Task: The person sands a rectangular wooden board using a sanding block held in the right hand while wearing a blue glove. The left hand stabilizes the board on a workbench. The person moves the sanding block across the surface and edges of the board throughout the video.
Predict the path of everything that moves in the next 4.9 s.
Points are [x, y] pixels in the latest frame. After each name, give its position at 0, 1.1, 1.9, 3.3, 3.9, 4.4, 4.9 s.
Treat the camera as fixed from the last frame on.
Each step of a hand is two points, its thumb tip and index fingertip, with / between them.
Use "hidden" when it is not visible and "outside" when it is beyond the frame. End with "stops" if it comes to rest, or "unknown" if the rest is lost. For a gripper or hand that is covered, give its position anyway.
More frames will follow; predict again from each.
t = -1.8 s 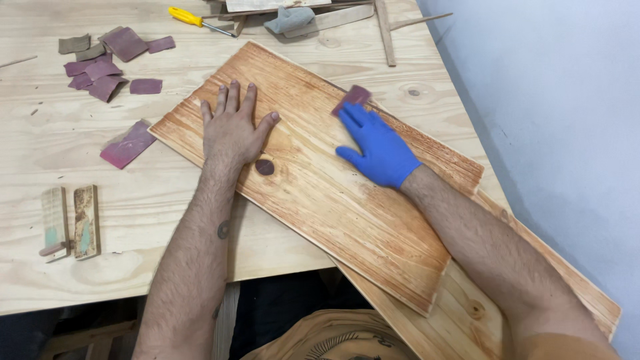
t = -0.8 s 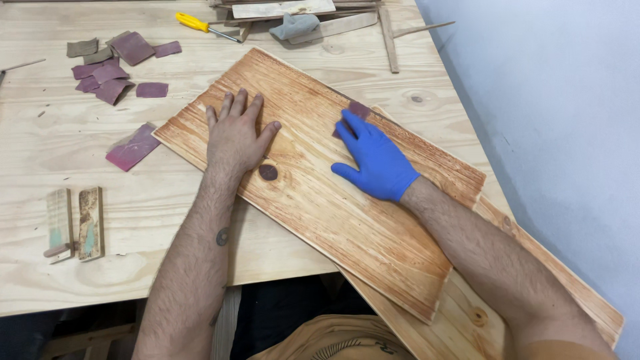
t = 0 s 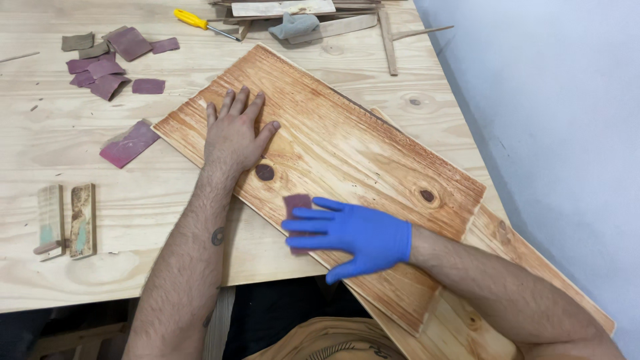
rectangular wooden board with dark knots: [318, 183] [314, 177] [296, 158] [295, 156] [294, 154] stops
purple sandpaper piece: [300, 224] [379, 159] [323, 191] [435, 144] [408, 184] [430, 193] [411, 215]
left hand: [278, 123]/[262, 96] [281, 119]/[247, 89] [259, 112]/[232, 85] stops
right hand: [324, 286]/[286, 243] [365, 209]/[352, 169] [322, 278]/[299, 208] [410, 199]/[411, 143] [418, 259]/[381, 193] [438, 271]/[405, 202] [425, 297]/[391, 229]

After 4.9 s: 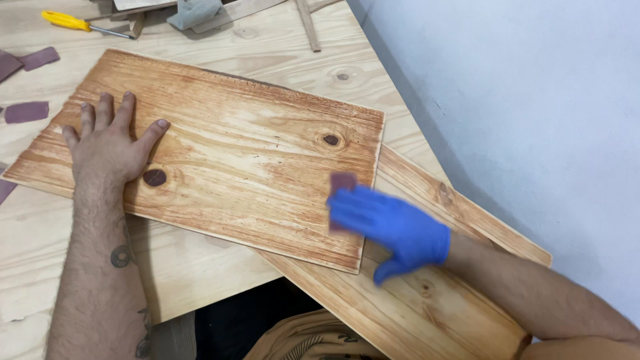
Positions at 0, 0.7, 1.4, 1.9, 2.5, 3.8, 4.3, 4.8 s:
purple sandpaper piece: [343, 202] [315, 252] [339, 153] [308, 194] [281, 159] [294, 152] [363, 175] [388, 185]
left hand: [164, 119]/[129, 92] [163, 121]/[128, 93] [162, 120]/[125, 93] [162, 121]/[126, 93] [160, 121]/[123, 93] [157, 119]/[126, 96] [159, 125]/[155, 119] [245, 214]/[246, 181]
right hand: [369, 284]/[328, 219] [376, 341]/[309, 278] [357, 211]/[321, 163] [330, 257]/[291, 211] [294, 215]/[262, 170] [296, 215]/[279, 161] [367, 217]/[348, 185] [390, 196]/[375, 192]

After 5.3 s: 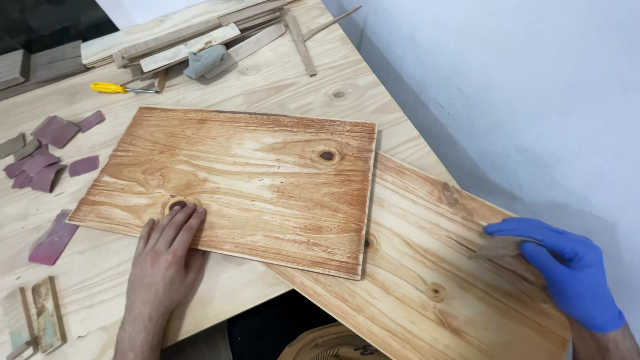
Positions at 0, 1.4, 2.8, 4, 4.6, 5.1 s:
rectangular wooden board with dark knots: [235, 187] [217, 139] [225, 230] [241, 229] stops
purple sandpaper piece: [503, 247] [476, 269] [457, 235] [313, 139] [292, 159] [274, 172]
left hand: [200, 249]/[202, 211] [130, 93]/[133, 36] [219, 156]/[193, 131] [214, 133]/[196, 129] stops
right hand: [523, 244]/[499, 234] [488, 255]/[467, 247] [462, 208]/[443, 213] [312, 190]/[297, 144] [296, 219]/[280, 164] [282, 236]/[266, 180]

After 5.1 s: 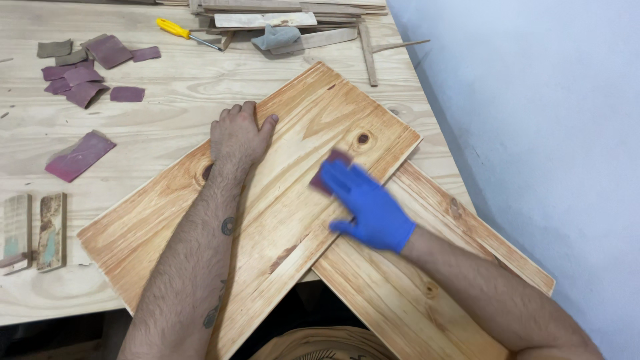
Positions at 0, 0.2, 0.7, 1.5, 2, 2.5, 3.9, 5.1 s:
rectangular wooden board with dark knots: [252, 210] [252, 210] [251, 210] [263, 222] [259, 219] [261, 218] [255, 223] [264, 219]
purple sandpaper piece: [331, 172] [363, 149] [361, 131] [319, 135] [310, 143] [412, 161] [315, 230] [309, 150]
left hand: [275, 116]/[253, 105] [274, 115]/[254, 104] [273, 118]/[253, 103] [272, 129]/[274, 115] [266, 129]/[271, 113] [269, 130]/[273, 113] [202, 94]/[225, 98] [226, 102]/[238, 112]
right hand: [322, 235]/[317, 177] [335, 197]/[350, 147] [331, 171]/[349, 129] [296, 182]/[308, 135] [286, 200]/[296, 145] [377, 207]/[400, 158] [312, 325]/[306, 232] [286, 203]/[298, 150]

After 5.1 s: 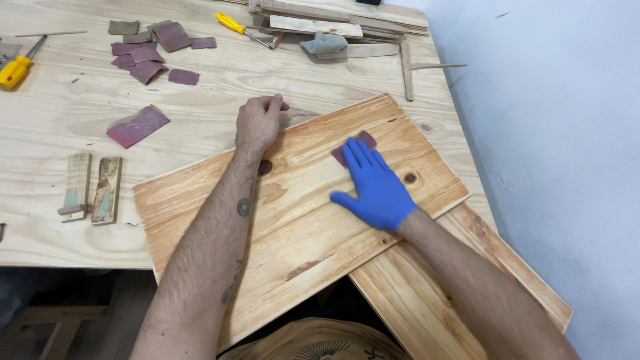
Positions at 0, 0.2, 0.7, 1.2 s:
purple sandpaper piece: [354, 149] [323, 111] [401, 190] [377, 102]
left hand: [280, 96]/[287, 107] [282, 99]/[287, 109] [293, 112]/[290, 113] [307, 125]/[303, 121]
right hand: [326, 196]/[342, 148] [287, 145]/[311, 107] [378, 254]/[389, 193] [342, 129]/[365, 98]

